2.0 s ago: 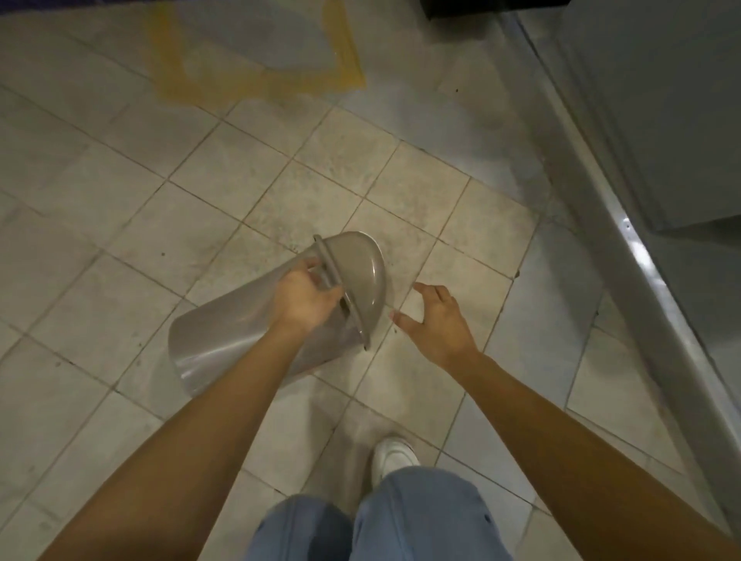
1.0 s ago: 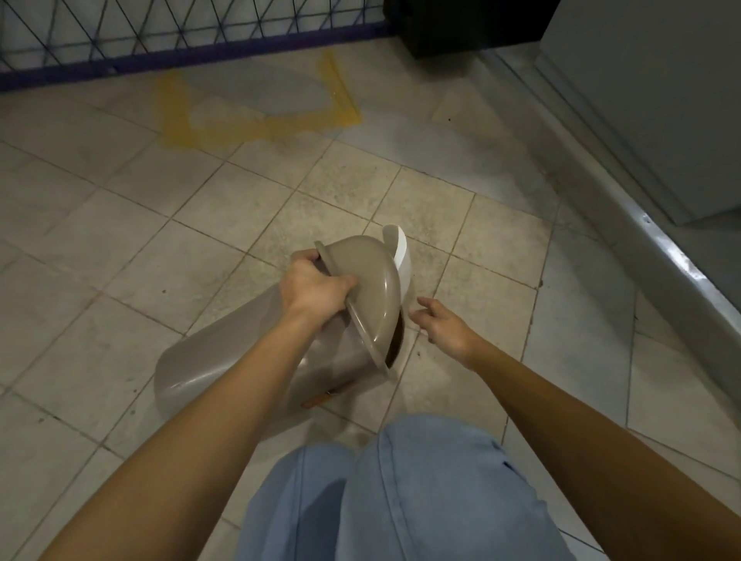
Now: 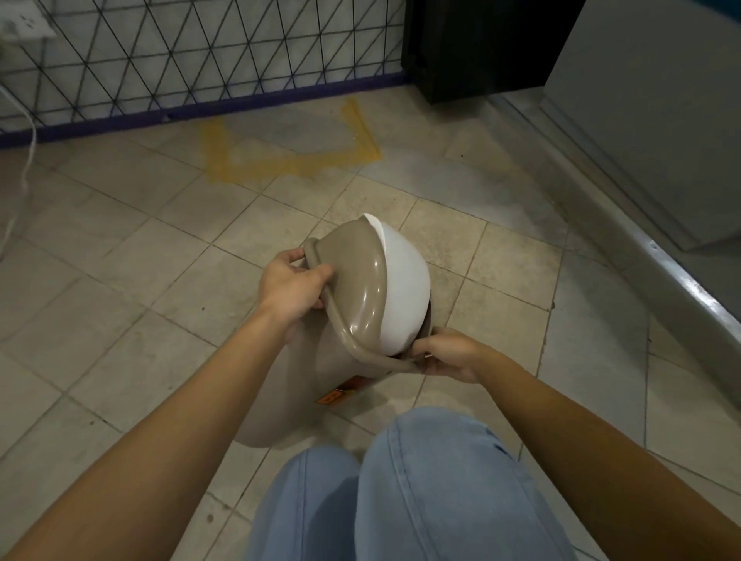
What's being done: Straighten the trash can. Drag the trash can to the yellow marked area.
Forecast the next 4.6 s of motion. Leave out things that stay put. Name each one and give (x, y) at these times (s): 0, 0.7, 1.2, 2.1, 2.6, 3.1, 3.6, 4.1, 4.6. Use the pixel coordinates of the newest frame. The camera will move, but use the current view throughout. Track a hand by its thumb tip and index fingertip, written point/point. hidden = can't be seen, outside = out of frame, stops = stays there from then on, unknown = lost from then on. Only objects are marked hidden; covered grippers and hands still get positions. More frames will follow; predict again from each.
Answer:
beige trash can with white swing lid: (338, 326) (377, 293) (365, 298) (364, 295) (360, 287) (327, 241) (333, 218) (331, 198) (324, 183)
left hand: (329, 265)/(305, 246) (305, 283)/(298, 258) (291, 293)/(282, 268) (341, 361)/(284, 261) (334, 346)/(282, 243) (302, 290)/(256, 217) (304, 260)/(266, 195) (301, 240)/(264, 179) (302, 222)/(262, 191)
right hand: (406, 356)/(404, 348) (436, 312)/(444, 294) (418, 326)/(441, 286) (411, 351)/(433, 243) (408, 340)/(424, 229) (373, 285)/(384, 187) (371, 256)/(383, 164) (365, 235)/(380, 151) (356, 213)/(375, 165)

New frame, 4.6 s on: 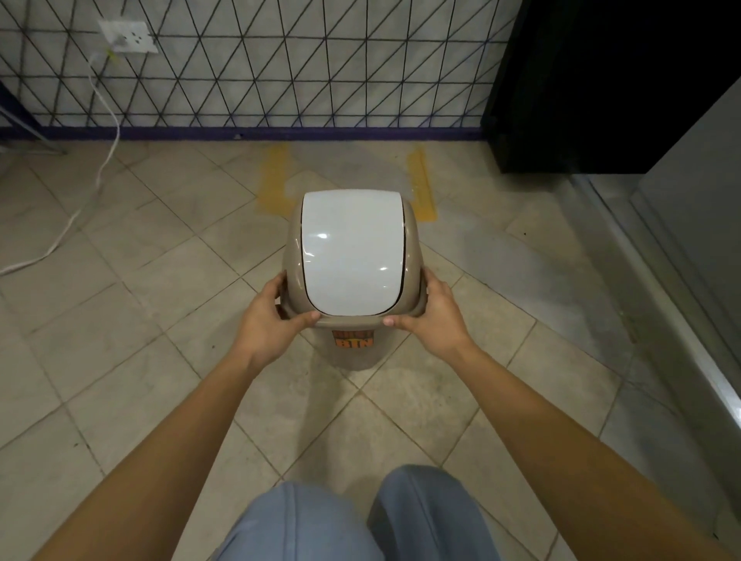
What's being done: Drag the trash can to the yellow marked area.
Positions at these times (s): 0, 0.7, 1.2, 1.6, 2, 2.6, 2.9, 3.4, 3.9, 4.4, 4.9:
beige trash can with white swing lid: (353, 275) (346, 236) (340, 206) (339, 185) (337, 159) (339, 136) (341, 127) (340, 119) (342, 106) (340, 92) (338, 79)
left hand: (319, 313)/(287, 266) (316, 272)/(291, 229) (309, 234)/(286, 197) (309, 210)/(286, 180) (309, 183)/(285, 157) (321, 163)/(288, 118) (326, 151)/(298, 113) (321, 154)/(299, 101) (325, 136)/(303, 87) (323, 122)/(304, 79) (317, 109)/(304, 74)
right hand: (380, 319)/(416, 262) (369, 276)/(409, 233) (362, 240)/(398, 203) (359, 214)/(392, 183) (356, 190)/(389, 162) (360, 172)/(388, 120) (363, 163)/(388, 108) (353, 153)/(384, 94) (356, 140)/(384, 83) (356, 127)/(380, 72) (353, 115)/(378, 66)

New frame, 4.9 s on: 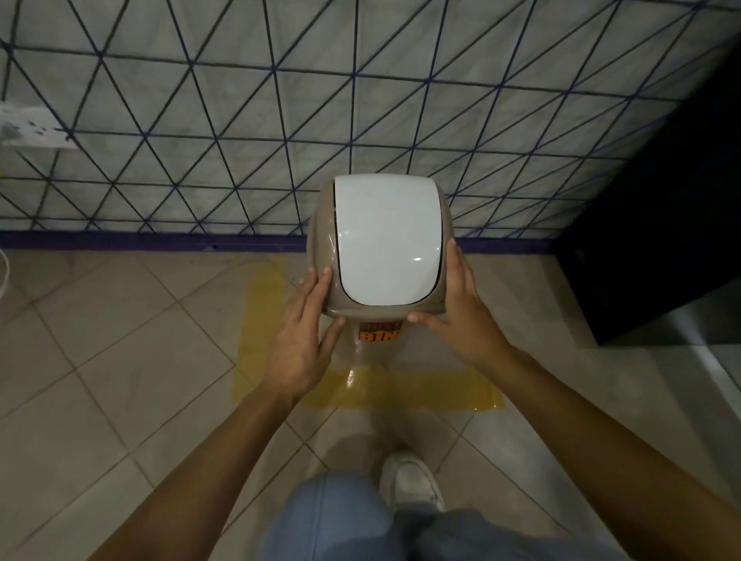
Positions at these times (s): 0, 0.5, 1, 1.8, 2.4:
beige trash can with white swing lid: (382, 261) (382, 231) (383, 207) stops
left hand: (345, 314)/(323, 263) (350, 274)/(329, 230) (348, 245)/(330, 203) (351, 246)/(319, 205) (351, 246)/(321, 204)
right hand: (405, 315)/(452, 237) (403, 279)/(447, 211) (400, 252)/(444, 193) (403, 250)/(438, 203) (403, 251)/(442, 197)

